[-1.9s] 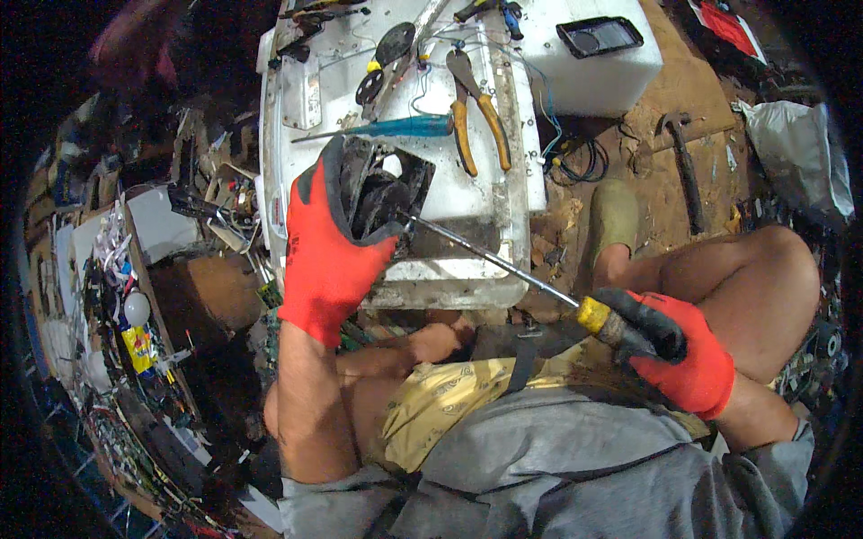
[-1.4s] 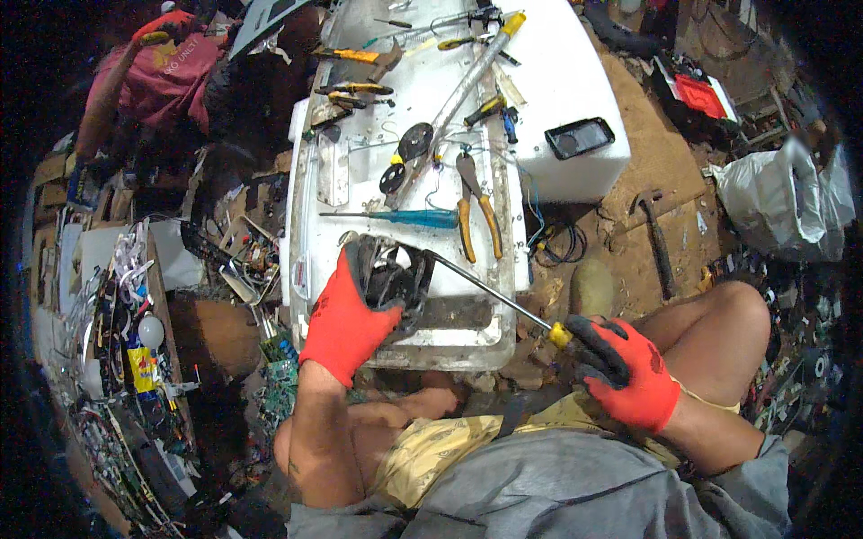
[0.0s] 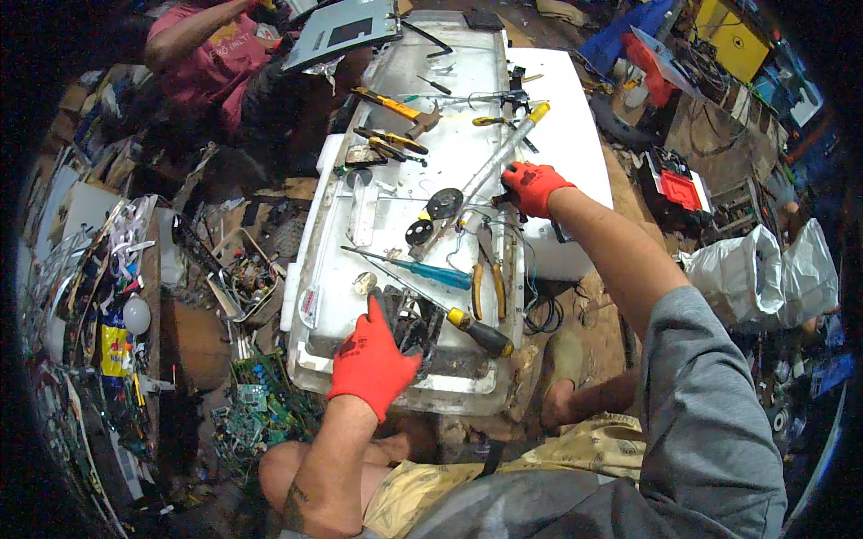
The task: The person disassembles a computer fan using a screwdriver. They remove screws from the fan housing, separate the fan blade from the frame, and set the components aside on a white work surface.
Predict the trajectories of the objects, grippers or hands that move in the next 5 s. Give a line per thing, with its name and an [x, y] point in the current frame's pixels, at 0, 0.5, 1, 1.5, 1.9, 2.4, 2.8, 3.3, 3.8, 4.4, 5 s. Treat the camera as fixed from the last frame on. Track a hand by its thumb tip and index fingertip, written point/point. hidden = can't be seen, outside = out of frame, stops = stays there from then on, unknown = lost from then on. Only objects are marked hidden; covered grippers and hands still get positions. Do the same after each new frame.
black computer fan: [409, 323] [409, 322] [408, 324] [397, 332] [396, 331] [402, 330] [404, 330] [403, 332] [404, 332] [406, 332] [414, 352]
small thin screwdriver: [504, 198] [529, 185] [530, 229] [489, 373] [482, 365] stops
left hand: [415, 355]/[366, 297] [416, 358]/[362, 296] [413, 355]/[362, 292] [402, 359]/[359, 285] [398, 351]/[356, 285] [403, 350]/[358, 289] [405, 352]/[359, 290] [408, 352]/[360, 294] [410, 355]/[365, 295] [410, 354]/[374, 294] [454, 390]/[449, 340]
right hand: [521, 200]/[509, 184] [544, 192]/[538, 181] [555, 239]/[539, 245] [508, 399]/[495, 375] [500, 394]/[491, 355] [496, 395]/[484, 362] [497, 389]/[485, 361] [494, 389]/[485, 359] [493, 382]/[482, 376] [489, 380]/[478, 365] [488, 401]/[476, 381]

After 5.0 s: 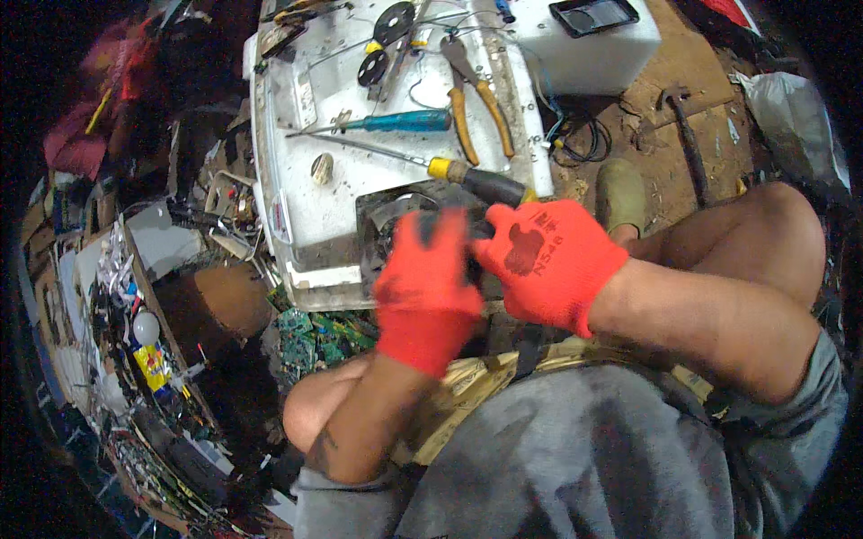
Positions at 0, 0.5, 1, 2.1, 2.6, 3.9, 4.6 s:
black computer fan: [398, 236] [373, 221] [351, 214] [349, 205] [349, 204] [352, 205] [345, 203]
small thin screwdriver: [483, 232] [498, 221] [474, 247] [437, 250] [434, 250] [435, 247] [420, 224]
left hand: [467, 271]/[439, 206] [361, 226]/[349, 188] [286, 225]/[275, 185] [368, 236]/[290, 183] [365, 233]/[297, 179] [363, 233]/[301, 184] [365, 228]/[294, 183]
right hand: [513, 282]/[492, 255] [528, 252]/[505, 212] [505, 279]/[480, 234] [468, 268]/[445, 244] [454, 262]/[436, 241] [453, 276]/[437, 241] [459, 272]/[438, 246]

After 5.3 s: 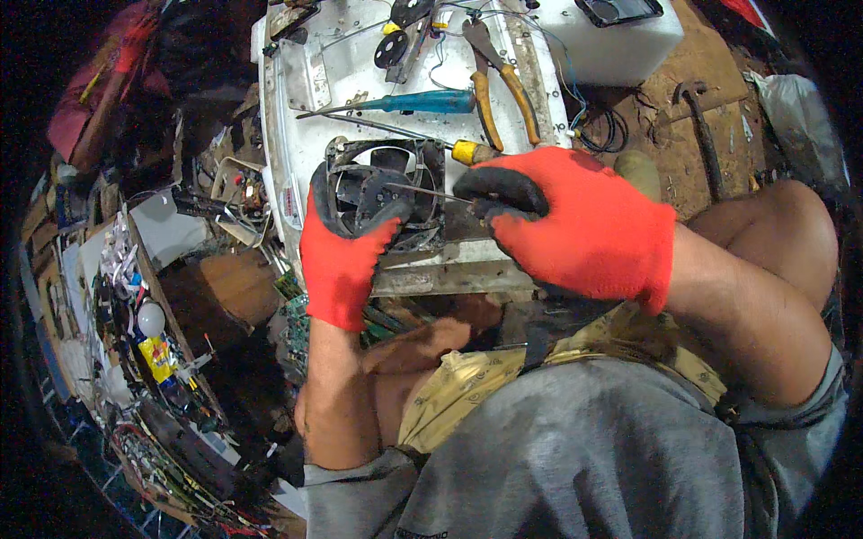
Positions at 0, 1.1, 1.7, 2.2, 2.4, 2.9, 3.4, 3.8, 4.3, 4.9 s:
small thin screwdriver: [475, 203] [491, 233] [492, 231] [488, 220] [479, 221] [490, 217] [489, 213] [482, 212] [503, 183] [495, 204]
left hand: [401, 220]/[341, 166] [408, 222]/[343, 155] [408, 224]/[342, 157] [410, 220]/[339, 154] [411, 220]/[339, 157] [411, 219]/[334, 157] [414, 221]/[342, 156] [415, 220]/[341, 157] [393, 228]/[342, 181] [361, 227]/[338, 191]
right hand: [503, 216]/[474, 188] [521, 240]/[488, 220] [524, 254]/[513, 237] [516, 253]/[502, 231] [510, 260]/[497, 232] [556, 258]/[528, 237] [544, 255]/[513, 229] [504, 234]/[516, 220] [556, 218]/[523, 170] [538, 253]/[512, 198]

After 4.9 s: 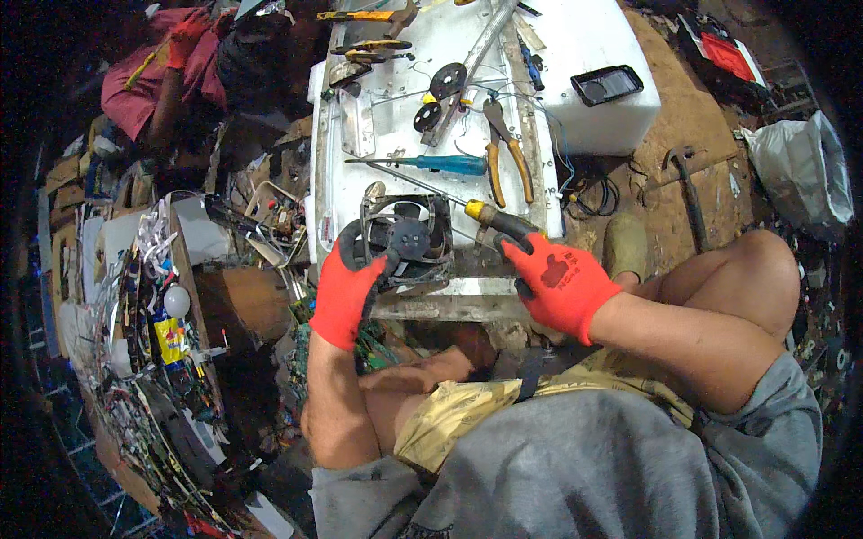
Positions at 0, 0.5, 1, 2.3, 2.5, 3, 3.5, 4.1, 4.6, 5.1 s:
large yellow and black screwdriver: [460, 203] [460, 203] [460, 203] [460, 203] [467, 204] [481, 209] [508, 244] [538, 273] stops
small thin screwdriver: [495, 248] [496, 259] [493, 249] [507, 253] [508, 262] stops
left hand: [388, 255]/[372, 225] [382, 255]/[361, 226] [404, 267]/[346, 219] [409, 262]/[358, 233] [412, 267]/[358, 232] [425, 260]/[367, 237] [419, 252]/[365, 199] [414, 248]/[365, 186] stops
right hand: [528, 290]/[509, 245] [534, 297]/[502, 256] [538, 294]/[508, 267] [535, 265]/[523, 215] [538, 269]/[523, 215] [545, 250]/[535, 238] [591, 292]/[568, 266] [624, 328]/[604, 283] [630, 325]/[606, 277] [631, 325]/[608, 278]

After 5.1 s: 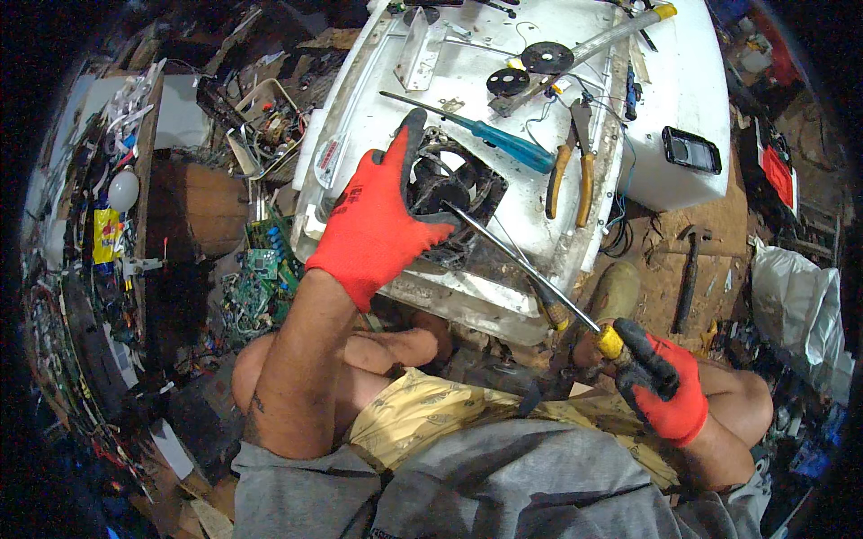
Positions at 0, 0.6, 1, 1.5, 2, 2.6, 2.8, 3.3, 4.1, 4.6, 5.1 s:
large yellow and black screwdriver: [569, 306] [570, 310] [575, 318] [577, 319] [588, 306] [597, 302] [590, 304] [569, 322] [568, 346] [577, 340] [587, 310]
left hand: [438, 227]/[409, 122] [447, 230]/[409, 128] [452, 230]/[414, 132] [453, 234]/[413, 140] [446, 226]/[410, 129] [453, 224]/[418, 136] [454, 226]/[424, 133] [447, 232]/[417, 132] [459, 238]/[421, 132] [454, 228]/[425, 130] [440, 221]/[418, 140]
right hand: [628, 389]/[624, 337] [630, 393]/[625, 342] [627, 411]/[629, 363] [620, 406]/[623, 364] [639, 392]/[635, 349] [650, 381]/[641, 331] [646, 386]/[640, 343] [633, 397]/[628, 366] [626, 423]/[609, 416] [628, 429]/[622, 380] [624, 416]/[611, 359]

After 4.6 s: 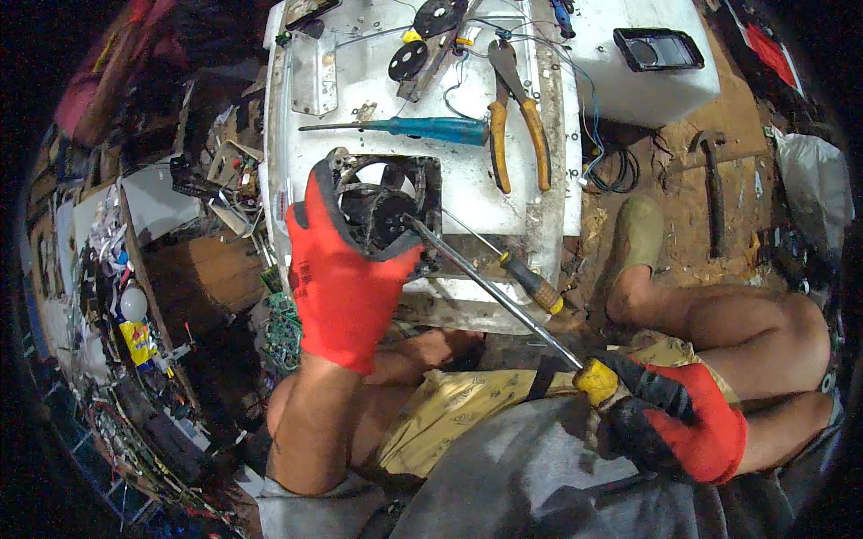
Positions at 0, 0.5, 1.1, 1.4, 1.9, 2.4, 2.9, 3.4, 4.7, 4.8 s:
black computer fan: [387, 209] [369, 217] [369, 222] [368, 232] [351, 255] [368, 263] [403, 286] [401, 290] [346, 275] [346, 266]
large yellow and black screwdriver: [550, 342] [557, 302] [543, 234] [521, 209] [497, 196] [500, 210] stops
left hand: [403, 242]/[324, 165] [385, 242]/[329, 174] [337, 231]/[318, 200] [324, 243]/[307, 212] [300, 267]/[286, 224] [316, 275]/[301, 225] [351, 294]/[317, 231] [346, 302]/[303, 241] [323, 275]/[292, 231] [330, 269]/[295, 225]
right hand: [642, 423]/[630, 366] [633, 411]/[616, 339] [601, 305]/[604, 244] [583, 279]/[579, 212] [553, 263]/[542, 201] [489, 311]/[484, 215] [493, 322]/[475, 236] [494, 325]/[478, 245] [488, 362]/[480, 285] [491, 364]/[478, 293]

